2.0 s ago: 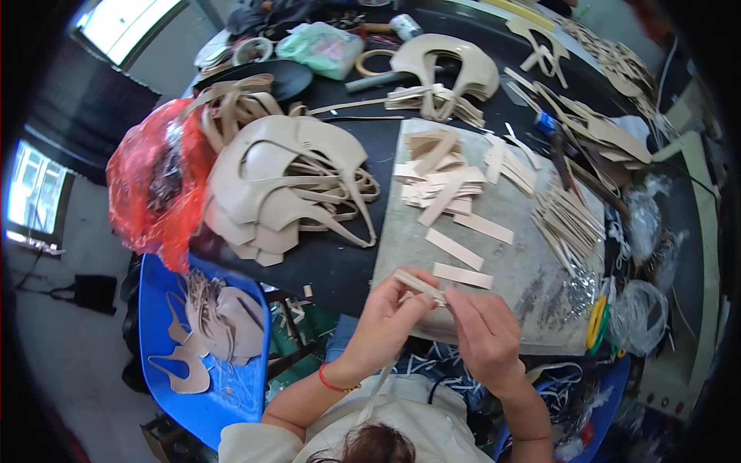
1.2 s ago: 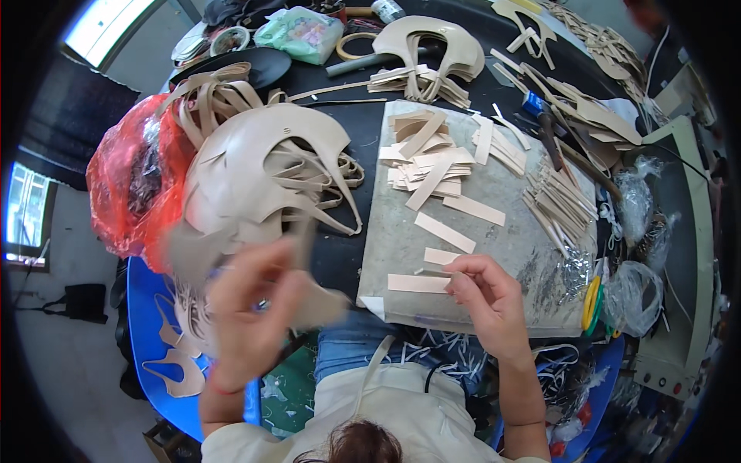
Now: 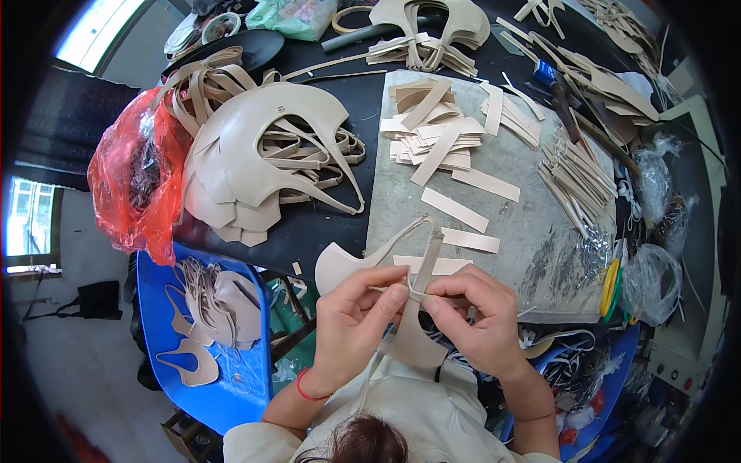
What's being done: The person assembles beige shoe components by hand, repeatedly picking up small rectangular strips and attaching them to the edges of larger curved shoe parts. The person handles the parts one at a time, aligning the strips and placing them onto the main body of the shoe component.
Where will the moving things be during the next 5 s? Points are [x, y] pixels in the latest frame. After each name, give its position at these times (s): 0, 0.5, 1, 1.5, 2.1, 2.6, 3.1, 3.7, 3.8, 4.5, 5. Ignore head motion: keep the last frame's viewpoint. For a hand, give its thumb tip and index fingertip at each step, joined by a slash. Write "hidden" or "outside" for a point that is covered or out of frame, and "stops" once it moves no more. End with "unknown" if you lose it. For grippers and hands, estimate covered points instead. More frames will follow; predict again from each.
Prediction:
beige curved shoe upper: [388, 289] [392, 283] [382, 284] [391, 271] [360, 278] [360, 294] [249, 155] [233, 180] stops
narrow beige strip: [417, 294] [440, 303] [424, 298] [450, 281] [447, 271] [413, 320] hidden hidden hidden hidden hidden
narrow beige strip: hidden hidden hidden hidden hidden hidden hidden [475, 254] [466, 262] [450, 274] [440, 262]
wide pale rectangular strip: [433, 266] [433, 266] [433, 266] [433, 266] [444, 267] [394, 242] [340, 214] [326, 211] stops
left hand: [397, 288]/[402, 269] [410, 308]/[412, 291] [418, 302]/[414, 292] [434, 284]/[427, 272] [427, 269]/[421, 255] [391, 325]/[397, 307] [323, 197]/[328, 184] [478, 283]/[482, 269] [477, 284]/[480, 275] [453, 286]/[459, 281] [436, 267]/[443, 256]
right hand: [429, 305]/[429, 293] [438, 307]/[449, 287] [435, 308]/[434, 285] [481, 281]/[482, 271] [485, 267]/[502, 259] [409, 334]/[412, 321] [579, 199]/[582, 189] [509, 274]/[512, 263] [502, 284]/[505, 272] [502, 288]/[501, 277] [594, 280]/[593, 268]

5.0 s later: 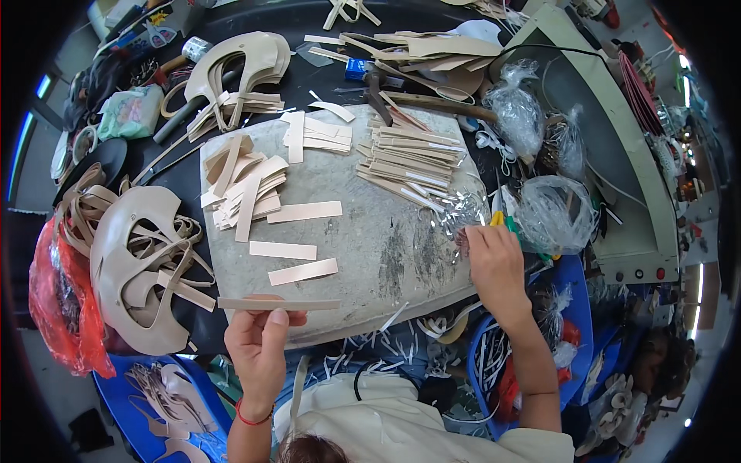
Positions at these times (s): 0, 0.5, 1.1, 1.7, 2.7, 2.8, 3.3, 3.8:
beige curved shoe upper: [122, 284] [122, 284] [122, 284] [122, 284] [114, 321] [118, 321] [135, 290] [146, 284]
narrow beige strip: [278, 304] [291, 306] [293, 299] [292, 299] [291, 285] [292, 280] [175, 304] [219, 367]
wide pale rectangular strip: [190, 293] [190, 293] [190, 293] [190, 293] [194, 297] [203, 337] [199, 378] [214, 355]
small silver metal piece: hidden hidden [431, 252] [335, 317] hidden hidden hidden hidden
left hand: [275, 311]/[280, 298] [289, 311]/[295, 299] [291, 305]/[301, 292] [294, 308]/[304, 295] [146, 287]/[143, 264] [147, 311]/[143, 286] [230, 389]/[187, 354] [230, 372]/[215, 347]
right hand: [477, 242]/[470, 232] [469, 248]/[461, 232] [436, 262]/[432, 248] [341, 319]/[339, 296] [317, 297]/[306, 289] [314, 295]/[309, 290] [196, 317]/[197, 314] [233, 357]/[220, 346]

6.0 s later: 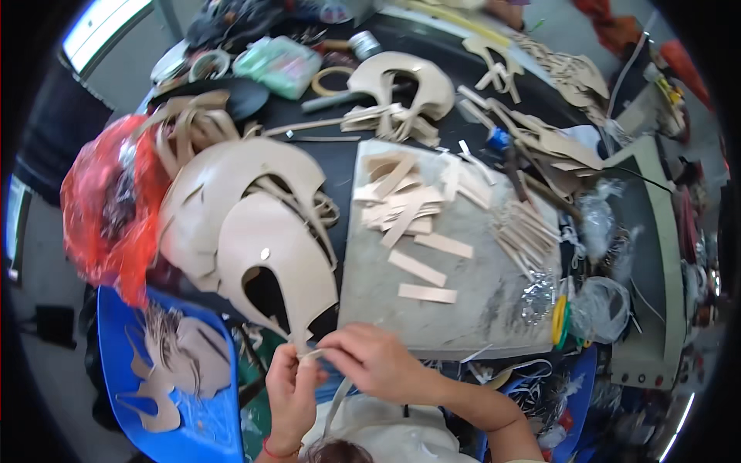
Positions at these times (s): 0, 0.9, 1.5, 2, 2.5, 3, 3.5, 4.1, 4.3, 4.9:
beige curved shoe upper: [272, 243] [275, 248] [322, 205] [390, 220] [396, 229] [395, 232] [390, 230] [415, 257] [439, 246] [405, 76]
narrow beige strip: [315, 352] [342, 346] [346, 320] [405, 308] [422, 329] [420, 327] [425, 325] [396, 363] hidden hidden
wide pale rectangular strip: hidden hidden hidden hidden [340, 334] [340, 334] [337, 333] [329, 319] [325, 313] hidden
wide pale rectangular strip: [427, 294] [427, 294] [427, 294] [420, 292] [421, 323] [419, 324] [424, 323] hidden hidden hidden
left hand: [308, 354]/[313, 352] [323, 356]/[324, 351] [322, 338]/[314, 332] [382, 323]/[377, 314] [403, 337]/[396, 330] [409, 331]/[399, 318] [405, 332]/[399, 316] [385, 365]/[385, 340] [379, 357]/[383, 338] [413, 114]/[402, 103]
right hand: [331, 356]/[330, 345] [349, 366]/[346, 324] [407, 326]/[413, 283] [444, 316]/[446, 294] [451, 326]/[451, 310] [445, 321]/[446, 311] [460, 315]/[465, 298] [404, 373]/[398, 363] [404, 362]/[399, 333] [473, 331]/[470, 323]

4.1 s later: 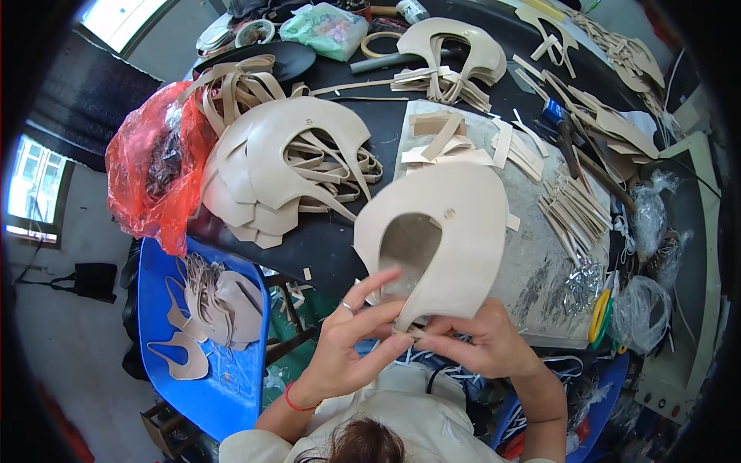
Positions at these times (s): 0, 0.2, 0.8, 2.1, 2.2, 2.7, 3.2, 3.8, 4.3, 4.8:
beige curved shoe upper: [446, 214] [472, 202] [451, 39] [456, 35] stops
narrow beige strip: hidden hidden hidden [477, 271] [469, 275] [456, 295] [437, 265] [450, 288] [456, 289] [447, 279]
small silver metal piece: hidden hidden hidden hidden hidden hidden hidden [564, 297] [547, 300] [471, 303]
left hand: [406, 333]/[409, 305] [398, 321]/[404, 301] [459, 77]/[447, 66] [471, 302]/[477, 289] [476, 296]/[480, 286] [464, 304]/[463, 296] [424, 262]/[437, 256] [445, 287]/[448, 283] [447, 286]/[452, 283] [445, 287]/[453, 277]
right hand: [424, 344]/[419, 332] [424, 331]/[423, 298] [507, 310]/[506, 301] [511, 287]/[513, 276] [500, 294]/[503, 283] [477, 320]/[479, 297] [493, 358]/[488, 343] [564, 314]/[571, 297] [544, 315]/[547, 299] [473, 312]/[478, 297]

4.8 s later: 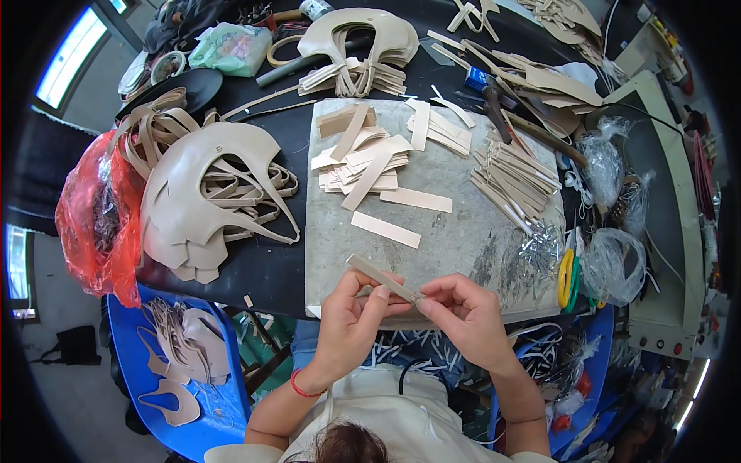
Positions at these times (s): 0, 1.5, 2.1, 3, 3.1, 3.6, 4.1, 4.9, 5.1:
beige curved shoe upper: [197, 162] [163, 250] [336, 307] [330, 300] [331, 299] [329, 300] [262, 292] [328, 297] [326, 301]
narrow beige strip: [384, 279] [384, 251] [345, 296] [385, 317] [383, 317] [372, 317] [311, 295] [398, 283] [398, 283]
wide pale rectangular strip: [386, 229] [386, 229] [386, 229] [386, 229] [386, 229] [386, 229] [370, 228] [398, 279] [398, 281]
left hand: [382, 288]/[390, 276] [198, 282]/[186, 261] [360, 316]/[351, 278] [356, 324]/[359, 305] [355, 323]/[358, 305] [365, 320]/[370, 310] [288, 303]/[290, 289] [383, 282]/[374, 264] [383, 282]/[373, 262]
right hand: [421, 307]/[423, 290] [413, 268]/[402, 257] [377, 300]/[371, 286] [382, 323]/[396, 297] [382, 324]/[398, 296] [388, 324]/[384, 301] [394, 275]/[388, 239] [421, 277]/[428, 270] [420, 281]/[431, 270]

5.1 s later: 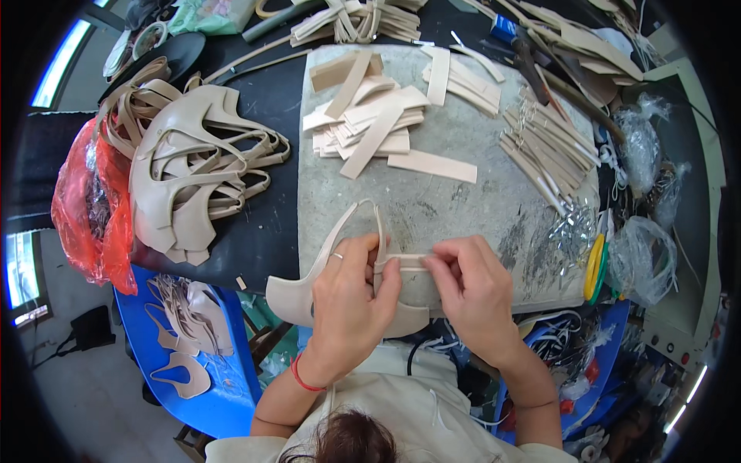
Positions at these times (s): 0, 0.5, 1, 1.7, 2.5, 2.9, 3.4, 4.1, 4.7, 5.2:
beige curved shoe upper: [324, 284] [323, 291] [121, 243] [153, 196] stops
narrow beige strip: [408, 264] [391, 300] [217, 301] hidden hidden hidden hidden hidden hidden hidden
narrow beige strip: hidden hidden hidden [454, 213] [400, 285] [397, 283] [385, 266] [404, 275] [391, 270] hidden
wide pale rectangular strip: [408, 260] [336, 274] [226, 291] [261, 220] stops
small silver metal piece: hidden hidden hidden hidden hidden hidden [557, 274] [445, 300] [430, 294] hidden
left hand: [390, 262]/[379, 238] [376, 308]/[379, 282] [174, 292]/[177, 248] [394, 290]/[402, 267] [415, 294]/[418, 289] [405, 288]/[411, 280] [374, 268]/[379, 262] [398, 274]/[405, 265] [383, 274]/[394, 263] [190, 185]/[196, 148]
right hand: [434, 262]/[447, 250] [400, 317]/[398, 301] [490, 213]/[494, 204] [491, 228]/[493, 216] [429, 297]/[434, 284] [454, 279]/[450, 267] [558, 292]/[562, 280] [455, 311]/[454, 284] [445, 305]/[456, 278] [401, 275]/[384, 243]

